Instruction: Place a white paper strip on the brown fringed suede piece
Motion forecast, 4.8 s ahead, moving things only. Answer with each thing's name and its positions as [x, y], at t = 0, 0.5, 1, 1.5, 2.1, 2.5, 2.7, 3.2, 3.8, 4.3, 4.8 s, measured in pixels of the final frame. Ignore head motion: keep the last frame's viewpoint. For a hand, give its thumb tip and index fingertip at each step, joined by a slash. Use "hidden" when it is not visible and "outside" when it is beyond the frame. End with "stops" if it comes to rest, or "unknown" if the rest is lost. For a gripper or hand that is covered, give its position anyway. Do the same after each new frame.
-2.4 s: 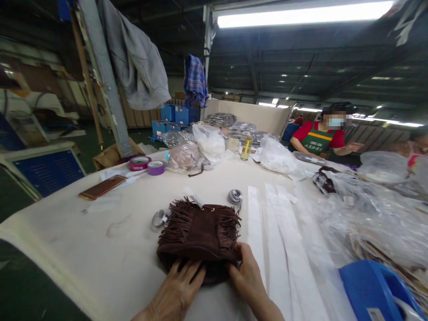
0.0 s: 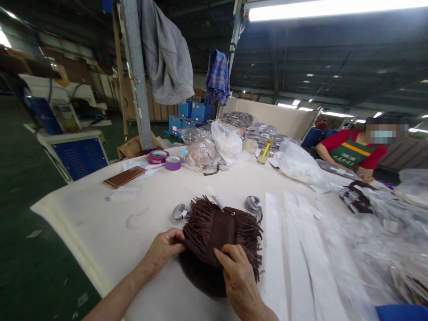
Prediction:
brown fringed suede bag: [219, 244] [216, 247] [219, 244] [218, 247] [220, 246] [215, 252] [213, 254] [214, 251] [215, 254] [216, 254] [215, 250]
left hand: [185, 244]/[184, 243] [181, 250]/[178, 252] [187, 246]/[184, 246] [185, 247]/[183, 245] [189, 244]/[182, 245] [180, 252]/[172, 253] [177, 254]/[168, 255] [171, 255]/[164, 262] [209, 275]/[234, 271] [205, 283]/[231, 273] [210, 298]/[226, 280]
right hand: [228, 260]/[212, 249] [247, 275]/[247, 253] [250, 267]/[252, 265] [253, 275]/[254, 275] [251, 272]/[253, 271] [251, 280]/[252, 275] [252, 285]/[253, 283] [253, 288]/[253, 288] [255, 294]/[251, 285] [235, 313]/[221, 306] [224, 283]/[217, 258]

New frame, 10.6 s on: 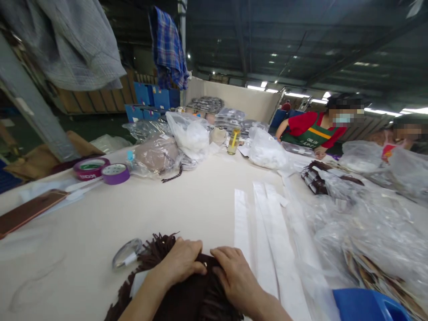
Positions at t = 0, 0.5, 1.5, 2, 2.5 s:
brown fringed suede bag: [184, 290] [185, 299] [184, 313] [182, 289] [181, 285]
left hand: [201, 265]/[200, 262] [159, 284]/[173, 270] [191, 257]/[192, 257] [206, 258]/[195, 268] [207, 254]/[202, 262]
right hand: [214, 270]/[206, 258] [174, 318]/[184, 290] outside/[177, 304] [176, 312]/[170, 311] [174, 306]/[169, 306]

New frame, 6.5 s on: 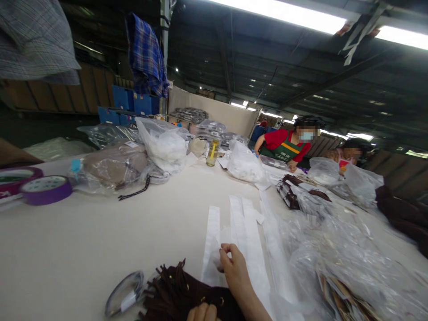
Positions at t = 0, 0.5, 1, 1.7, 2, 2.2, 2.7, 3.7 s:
white paper strip: [217, 259] [215, 264] [224, 265] outside outside outside outside outside
right hand: [221, 250]/[222, 253] [211, 250]/[216, 257] [220, 260]/[218, 260] outside outside outside outside outside

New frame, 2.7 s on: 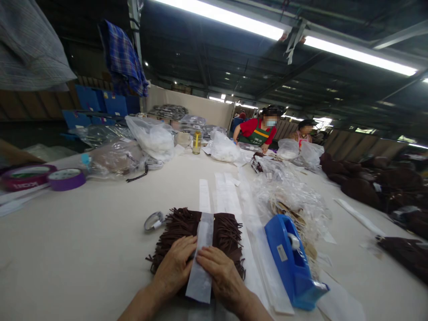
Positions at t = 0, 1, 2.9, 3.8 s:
white paper strip: [202, 259] [201, 265] [202, 246] [202, 263]
left hand: [193, 258]/[203, 248] [188, 264]/[203, 256] [187, 267]/[204, 254] [187, 295]/[200, 251]
right hand: [205, 270]/[194, 260] [204, 287]/[191, 277] [200, 269]/[194, 269] [202, 302]/[194, 289]

